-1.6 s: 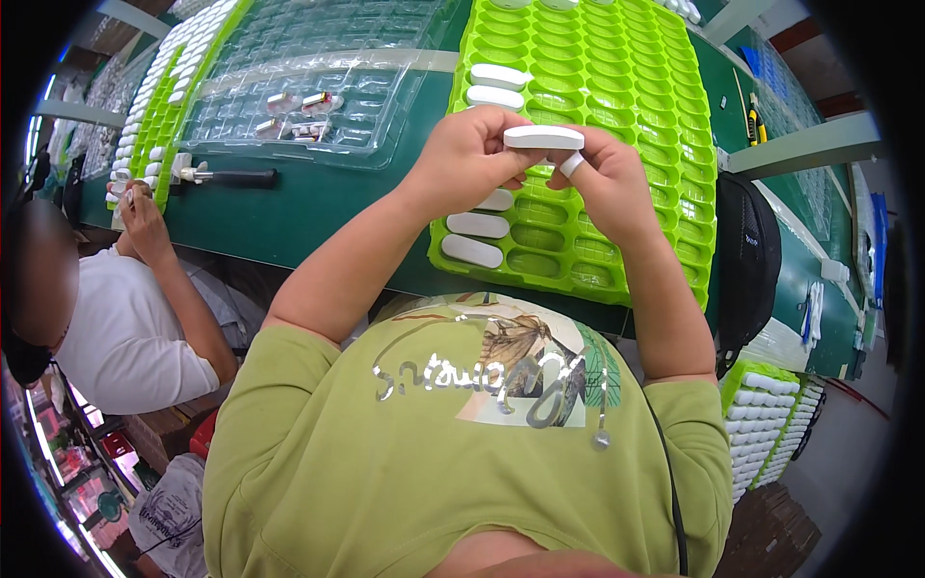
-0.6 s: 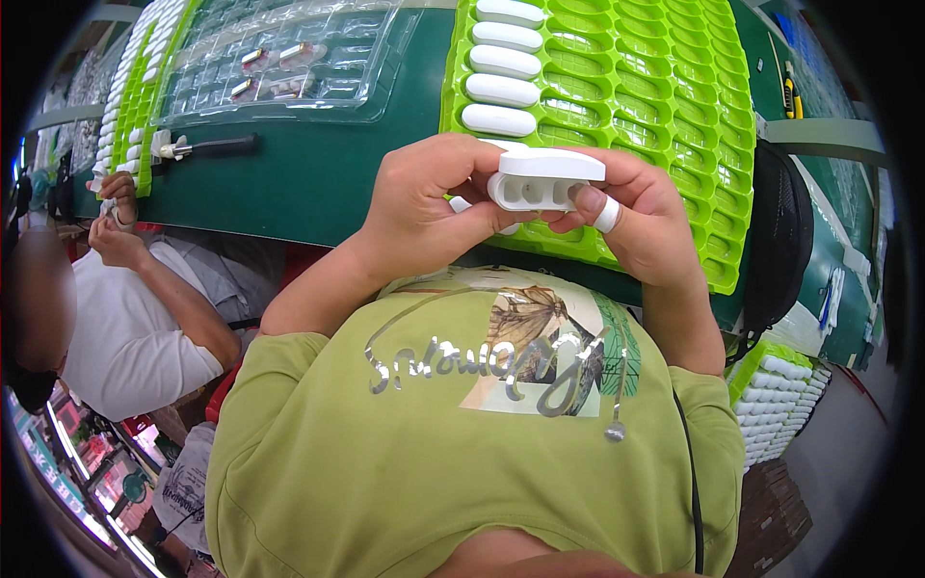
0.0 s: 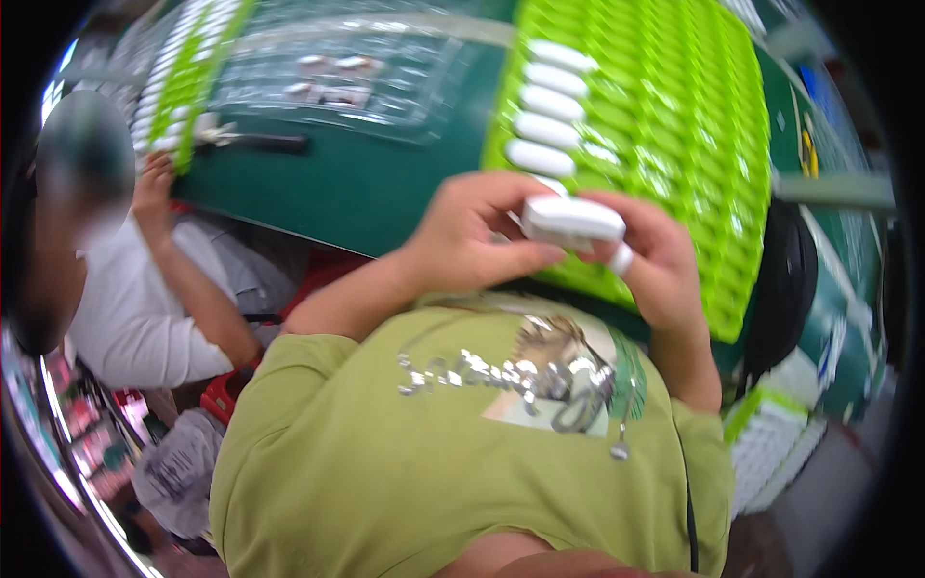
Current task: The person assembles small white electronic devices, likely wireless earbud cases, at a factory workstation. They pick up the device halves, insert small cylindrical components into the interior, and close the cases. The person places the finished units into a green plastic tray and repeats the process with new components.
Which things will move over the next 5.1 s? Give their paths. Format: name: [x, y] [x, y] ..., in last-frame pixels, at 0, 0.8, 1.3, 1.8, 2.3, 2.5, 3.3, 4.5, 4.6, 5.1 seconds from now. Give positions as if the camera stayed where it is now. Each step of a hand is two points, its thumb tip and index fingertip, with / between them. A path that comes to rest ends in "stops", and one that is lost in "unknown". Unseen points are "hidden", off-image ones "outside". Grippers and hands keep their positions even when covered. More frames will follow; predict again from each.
white earbud case: [572, 223] [568, 206] [635, 187] [625, 200] [624, 216] [624, 216] [625, 212] [625, 200] [624, 201] [618, 168]
left hand: [544, 256]/[556, 206] [561, 235]/[561, 205] [628, 213]/[627, 183] [619, 224]/[617, 190] [611, 226]/[622, 195] [610, 227]/[621, 196] [606, 225]/[624, 193] [605, 202]/[626, 180] [603, 203]/[624, 180] [623, 189]/[616, 166]
right hand: [596, 242]/[582, 200] [576, 216]/[562, 191] [643, 195]/[634, 167] [633, 207]/[626, 183] [631, 224]/[634, 192] [630, 226]/[635, 194] [637, 220]/[636, 192] [643, 208]/[640, 170] [643, 209]/[639, 170] [643, 195]/[649, 164]

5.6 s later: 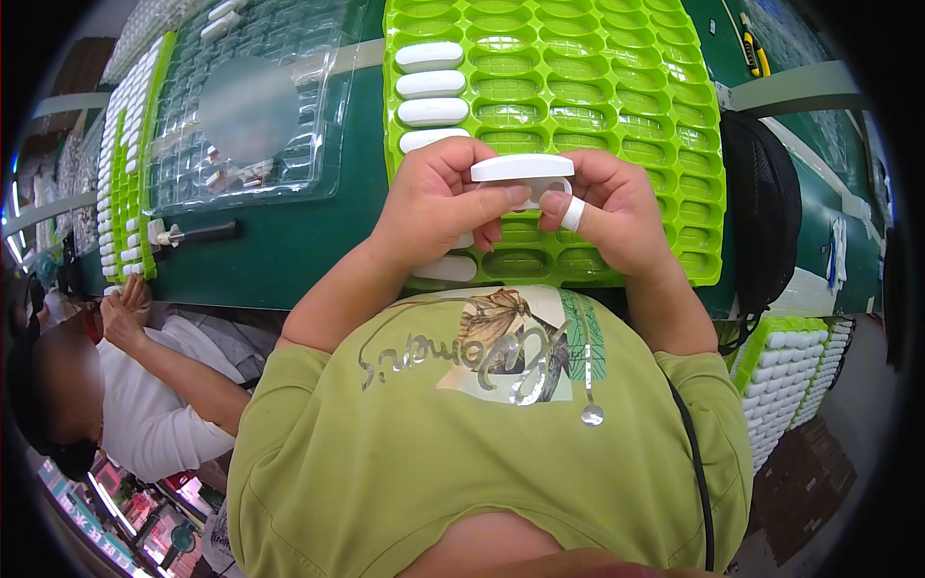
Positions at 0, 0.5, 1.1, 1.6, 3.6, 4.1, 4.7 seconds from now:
white earbud case: [522, 178] [526, 183] [523, 194] [525, 200] [533, 193] [531, 183] [530, 198]
left hand: [516, 191]/[514, 180] [514, 222]/[511, 179] [522, 249]/[500, 199] [516, 244]/[504, 196] [512, 219]/[513, 185] [507, 207]/[513, 180] [523, 239]/[517, 198]
right hand: [546, 204]/[532, 175] [551, 215]/[547, 187] [552, 212]/[528, 190] [549, 234]/[543, 192] [554, 201]/[536, 177] [547, 196]/[534, 178] [576, 191]/[550, 174]

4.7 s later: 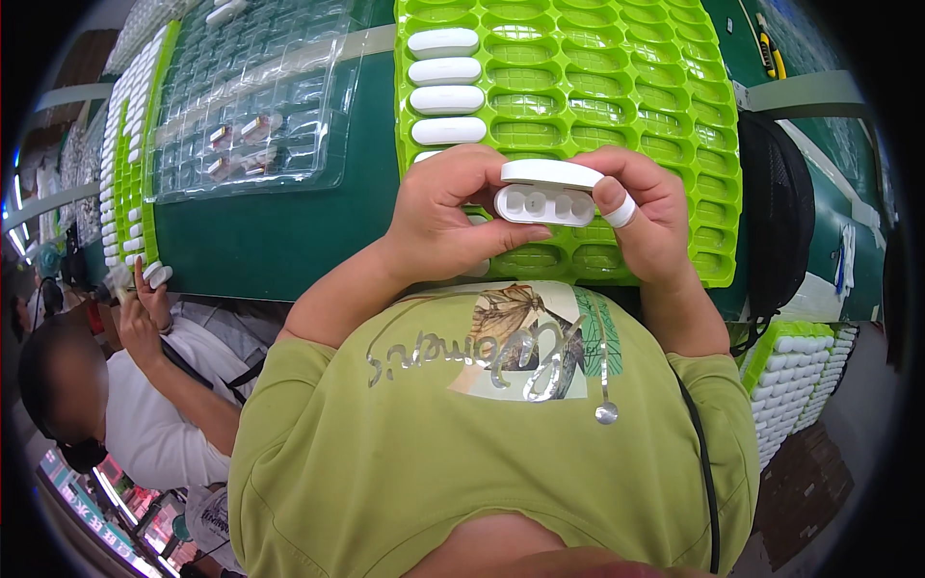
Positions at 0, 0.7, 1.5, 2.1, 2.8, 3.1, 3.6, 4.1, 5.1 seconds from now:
white earbud case: [548, 192] [547, 207] [531, 184] [537, 188] [441, 21] [437, 14] stops
green plastic slotted tray: [567, 81] [567, 81] [567, 81] [567, 81] [567, 81] [557, 52] [568, 52] [555, 56] [561, 60]
left hand: [538, 234]/[532, 191] [533, 246]/[520, 198] [528, 224]/[519, 187] [539, 213]/[533, 184] [532, 174]/[525, 145] [488, 112]/[420, 60] [475, 92]/[412, 43] outside outside
right hand: [595, 186]/[568, 167] [595, 211]/[568, 184] [586, 214]/[565, 167] [558, 209]/[555, 167] [486, 22]/[474, 3] [688, 100]/[712, 73] [689, 156]/[715, 130] [683, 167]/[689, 150] [657, 148]/[653, 83]

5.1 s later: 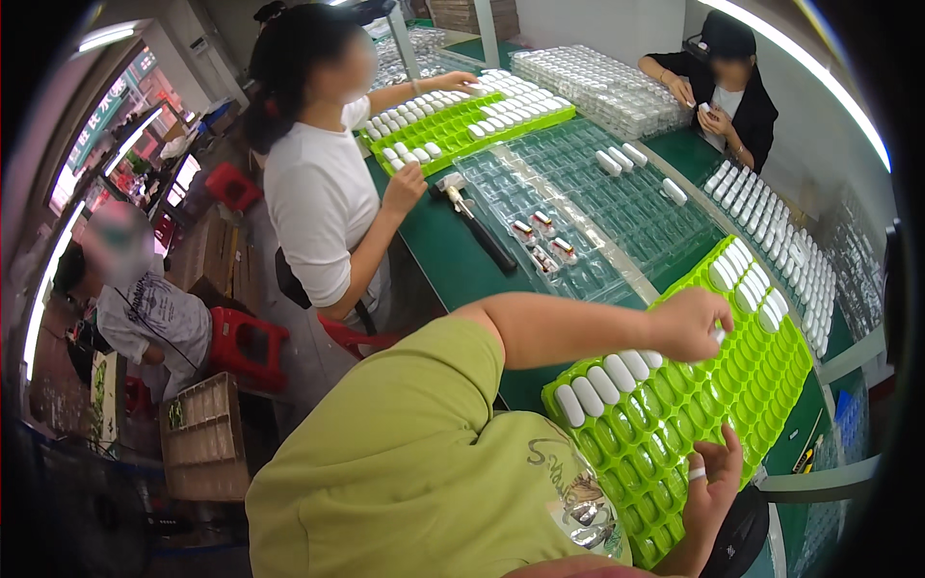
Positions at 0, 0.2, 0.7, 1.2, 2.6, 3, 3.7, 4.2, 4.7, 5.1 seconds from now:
white earbud case: [718, 335] [696, 380] [661, 383] [657, 383] [641, 341] [649, 380] [649, 388] [649, 398] [636, 418] [656, 389]
white case insert with battery: [562, 249] [562, 249] [562, 249] [562, 249] [689, 309] [659, 391] [654, 403] [672, 406] [649, 427] [667, 390]
left hand: [711, 341]/[719, 329] [696, 382]/[702, 368] [670, 395]/[678, 363] [648, 417]/[688, 366] [632, 403]/[662, 339] [621, 416]/[661, 368] [612, 424]/[656, 381] [604, 425]/[654, 385] [564, 428]/[629, 436] [610, 399]/[653, 392]
right hand: [696, 461]/[723, 429] [667, 414]/[706, 376] [664, 408]/[679, 377] [685, 406]/[677, 381] [703, 318]/[703, 309] [658, 405]/[674, 399] [628, 426]/[662, 391] [654, 422]/[681, 392] [669, 409]/[642, 398] [638, 425]/[682, 383]

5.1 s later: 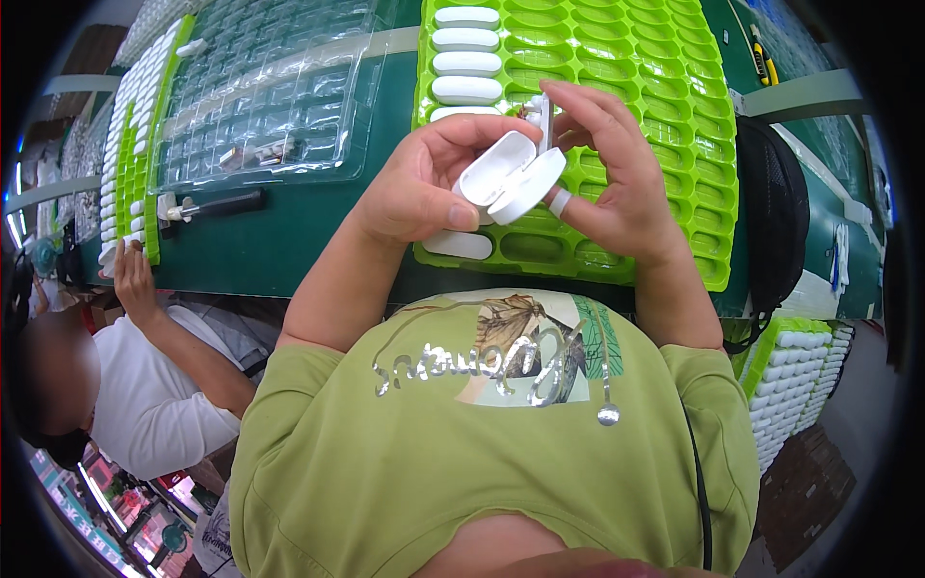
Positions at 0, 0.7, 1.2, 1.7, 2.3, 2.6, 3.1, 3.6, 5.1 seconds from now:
white earbud case: [509, 178] [518, 161] [529, 170] [546, 169] [550, 167] [551, 167] [533, 168] [533, 180] [536, 196]
white case insert with battery: [539, 121] [573, 146] [545, 170] [544, 174] [546, 175] [546, 174] [541, 168] [543, 180] [545, 196]
left hand: [473, 220]/[528, 127] [518, 209]/[522, 111] [527, 214]/[526, 128] [554, 228]/[542, 134] [561, 227]/[544, 136] [555, 221]/[545, 133] [530, 216]/[528, 126] [528, 224]/[531, 136] [522, 238]/[535, 145]
right hand: [553, 180]/[551, 88] [564, 198]/[575, 91] [543, 218]/[542, 125] [548, 227]/[551, 121] [553, 223]/[557, 116] [553, 227]/[554, 117] [550, 214]/[545, 122] [547, 224]/[545, 135] [551, 240]/[539, 156]

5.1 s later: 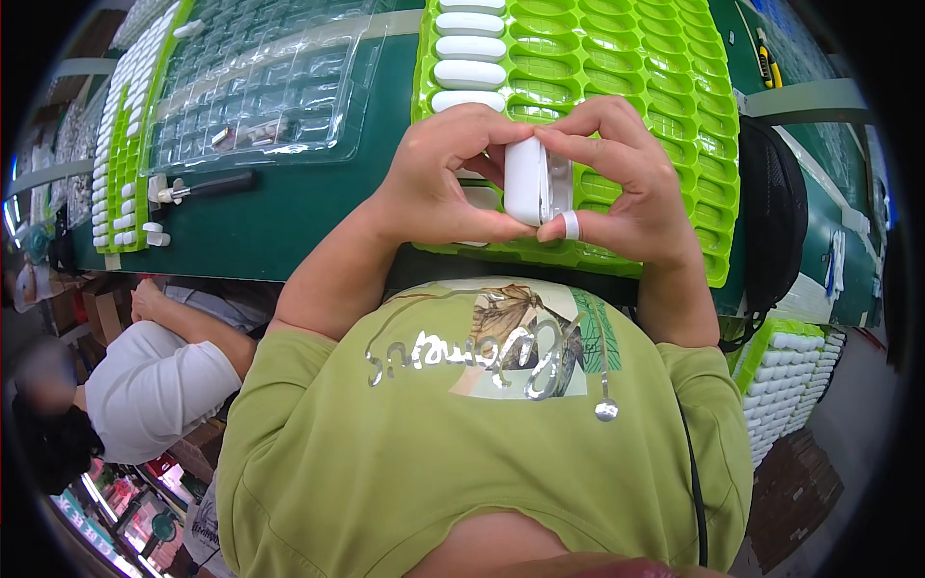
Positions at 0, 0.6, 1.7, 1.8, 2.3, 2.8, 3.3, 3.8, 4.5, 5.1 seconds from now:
white earbud case: [535, 181] [522, 127] hidden outside [528, 21] [519, 98] [546, 116] [536, 126] [539, 129] [534, 135]
white case insert with battery: [545, 181] hidden hidden hidden [521, 8] [536, 68] [546, 121] [539, 123] [536, 138] hidden
left hand: [518, 223]/[535, 130] [531, 187]/[521, 86] unknown
right hand: [548, 226]/[540, 140] [543, 172]/[537, 114] unknown

